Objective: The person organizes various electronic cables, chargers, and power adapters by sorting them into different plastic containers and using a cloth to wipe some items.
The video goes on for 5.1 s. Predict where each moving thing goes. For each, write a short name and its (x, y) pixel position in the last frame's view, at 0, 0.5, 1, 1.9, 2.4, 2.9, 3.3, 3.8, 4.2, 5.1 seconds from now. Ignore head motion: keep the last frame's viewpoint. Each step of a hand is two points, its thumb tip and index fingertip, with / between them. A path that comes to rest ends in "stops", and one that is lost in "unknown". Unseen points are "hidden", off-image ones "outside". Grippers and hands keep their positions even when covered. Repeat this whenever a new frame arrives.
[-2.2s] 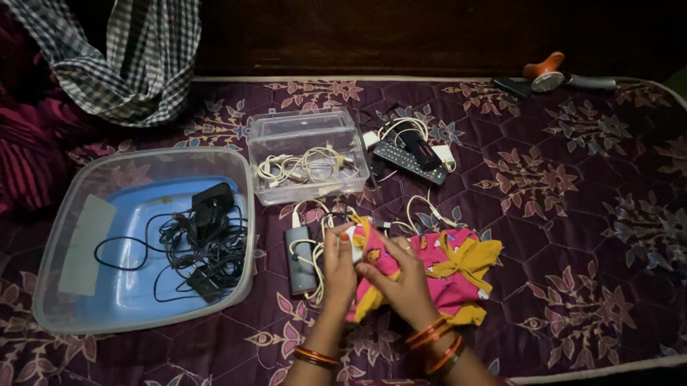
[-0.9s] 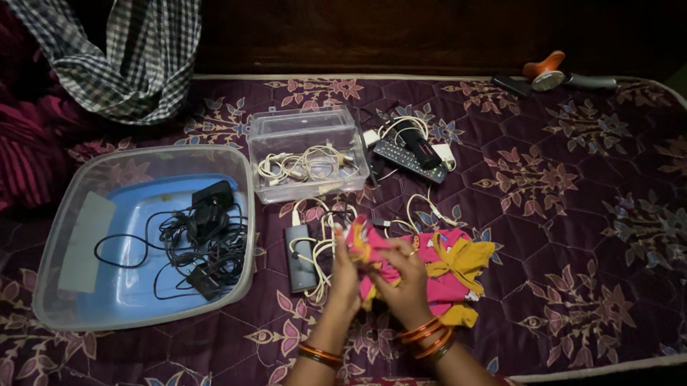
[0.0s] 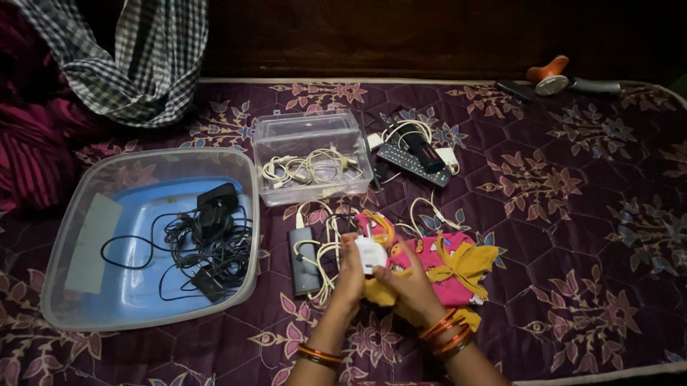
pink and yellow cloth: (438, 270) (440, 273) (435, 263) (455, 242) (479, 235) (455, 241) (446, 258) (439, 261) (440, 266) (439, 258)
white charger with dark label: (369, 255) (378, 240) (346, 224) (331, 164) stops
square white two-pin charger: (447, 158) (447, 158) (447, 158) (447, 158) (422, 190) (389, 235) (370, 249) (374, 244) (372, 245) (369, 248)
left hand: (345, 237)/(364, 234) (377, 244)/(374, 233) (362, 231)/(337, 218) (440, 156)/(442, 142) (444, 157)/(443, 148) (373, 221)/(377, 213) (353, 238)/(363, 223) (349, 238)/(358, 223) (364, 240)/(381, 238) (378, 251)/(372, 226)
right hand: (377, 267)/(385, 233) (391, 254)/(388, 250) (418, 233)/(421, 225) (470, 212)/(474, 202) (508, 205)/(513, 201) (448, 216)/(449, 201) (405, 236)/(401, 220) (400, 238)/(403, 224) (386, 251)/(390, 238) (388, 249)/(393, 223)

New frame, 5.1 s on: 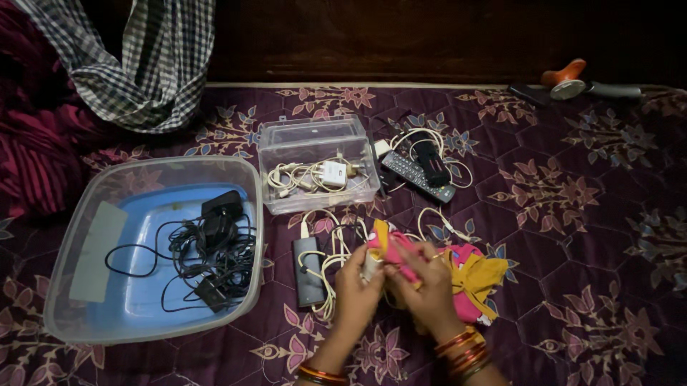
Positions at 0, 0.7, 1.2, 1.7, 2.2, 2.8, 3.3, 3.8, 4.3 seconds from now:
square white two-pin charger: (371, 265) (380, 265) (386, 266) (373, 255) (391, 257) (374, 248) (372, 244) (380, 249) (387, 257)
left hand: (382, 268)/(375, 242) (366, 273)/(373, 243) (372, 273)/(379, 247) (359, 266)/(368, 239) (393, 269)/(386, 245) (385, 263)/(373, 238) (358, 250)/(370, 240) (367, 250)/(380, 237) (384, 262)/(388, 241)
right hand: (392, 268)/(397, 239) (396, 262)/(400, 248) (409, 256)/(406, 256) (415, 249)/(419, 247) (413, 248)/(407, 242) (402, 260)/(397, 243) (397, 269)/(400, 254) (401, 268)/(402, 246) (413, 260)/(413, 245)

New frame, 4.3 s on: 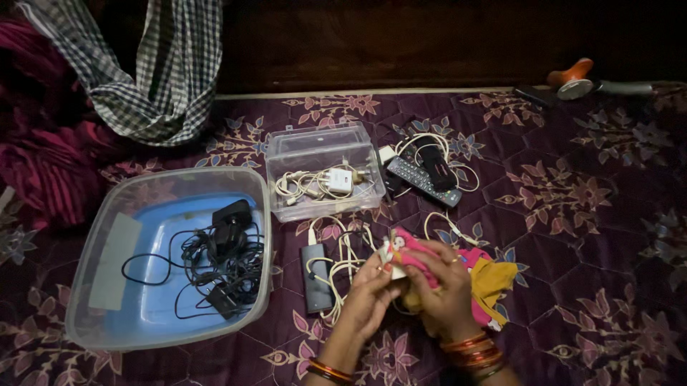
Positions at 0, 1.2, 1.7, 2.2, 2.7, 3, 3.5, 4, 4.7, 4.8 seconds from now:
pink and yellow cloth: (459, 283) (457, 277) (452, 277) (461, 270) (453, 268) (449, 277) stops
square white two-pin charger: (392, 261) (368, 186) stops
white three-pin charger: (386, 154) (386, 154) (386, 154) (390, 184) (395, 218) (356, 250) (385, 249) (390, 257) (380, 247) (382, 250)
left hand: (388, 265)/(392, 245) (359, 184)/(348, 184) (398, 162)/(392, 149) (394, 151)/(392, 149) (386, 215)/(386, 206) (352, 253)/(349, 239) (383, 262)/(379, 240) (390, 264)/(386, 246) (384, 259)/(380, 242) (386, 257)/(378, 247)
right hand: (416, 263)/(416, 249) (431, 240)/(432, 234) (423, 256)/(433, 240) (425, 252)/(432, 238) (452, 226)/(457, 214) (432, 245)/(438, 230) (412, 250)/(417, 230) (409, 255)/(412, 238) (394, 267)/(403, 246) (397, 262)/(406, 247)

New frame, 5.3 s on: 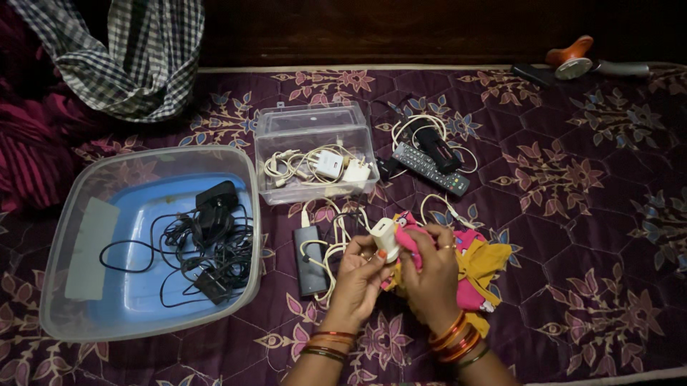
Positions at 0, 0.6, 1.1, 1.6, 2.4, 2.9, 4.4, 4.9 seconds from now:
pink and yellow cloth: (453, 270) (452, 273) (449, 269) (442, 270) (442, 272) (440, 274) (477, 259) (480, 269)
white three-pin charger: (385, 237) (382, 231) (378, 230) (368, 230) (383, 247) (385, 250) hidden (333, 185)
left hand: (384, 252)/(376, 241) (377, 246)/(372, 230) (380, 245)/(376, 243) (362, 239)/(367, 233) (376, 247)/(377, 239) (386, 258)/(378, 238) (321, 182)/(319, 183) (374, 187)/(377, 164)
right hand: (403, 251)/(405, 232) (390, 254)/(398, 235) (391, 255)/(396, 229) (427, 236)/(410, 233) (418, 240)/(418, 225) (404, 246)/(405, 239) (519, 211)/(521, 209) (511, 217)/(514, 217)

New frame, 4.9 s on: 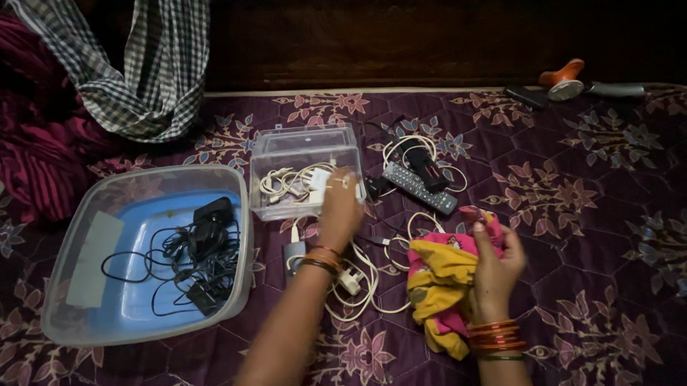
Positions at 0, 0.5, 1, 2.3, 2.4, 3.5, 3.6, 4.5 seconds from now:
pink and yellow cloth: (451, 277) (458, 290) (460, 288) (471, 293) stops
thick white cable: (410, 147) (410, 147) (404, 155) (405, 154) (440, 149) (323, 232) (317, 228) (327, 254)
dark remote control: (420, 188) (420, 188) (417, 191) (395, 230) stops
black oblong device: (426, 169) (426, 169) (426, 169) (428, 220) (431, 220) (451, 227) (454, 227) (439, 232)
thin grey cable: (454, 178) (454, 178) (454, 178) (428, 196) (423, 200) (394, 226) (420, 227) (362, 279)
left hand: (356, 199)/(358, 177) (394, 210)/(394, 202) (409, 204)/(402, 202) (459, 108)/(452, 106) (461, 74)/(459, 70) (274, 250)/(288, 242) (253, 244)/(264, 233) (305, 279)/(332, 268)
right hand: (480, 227)/(484, 227) (442, 264)/(465, 242) (432, 254)/(452, 234) (414, 241)/(454, 204) (413, 243)/(458, 203) (422, 243)/(420, 231) (474, 229)/(468, 225) (380, 253)/(389, 223)

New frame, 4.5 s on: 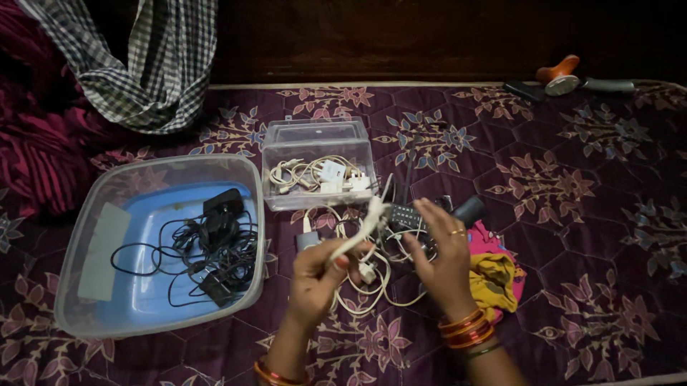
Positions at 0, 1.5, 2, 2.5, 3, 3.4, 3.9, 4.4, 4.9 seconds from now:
thick white cable: (363, 234) (362, 226) (364, 231) (375, 237) (381, 219) (369, 221) (380, 221) (384, 229) (379, 229)
thin grey cable: (404, 244) (404, 244) (404, 244) (407, 246) (410, 248) (410, 248) (435, 253) (428, 259) (425, 265)
left hand: (346, 256)/(369, 247) (344, 230)/(341, 230) (354, 231)/(354, 231) (364, 232)/(367, 227) (361, 235)/(363, 230) (362, 237)/(341, 223) (342, 252)/(324, 239) (387, 275)/(393, 264) (385, 269)/(386, 266)
right hand: (407, 235)/(416, 206) (452, 223)/(458, 217) (426, 227)/(426, 212) (394, 247)/(394, 234) (420, 228)/(418, 223) (422, 229)/(418, 225) (501, 207)/(501, 202) (459, 214)/(455, 208) (449, 238)/(444, 232)

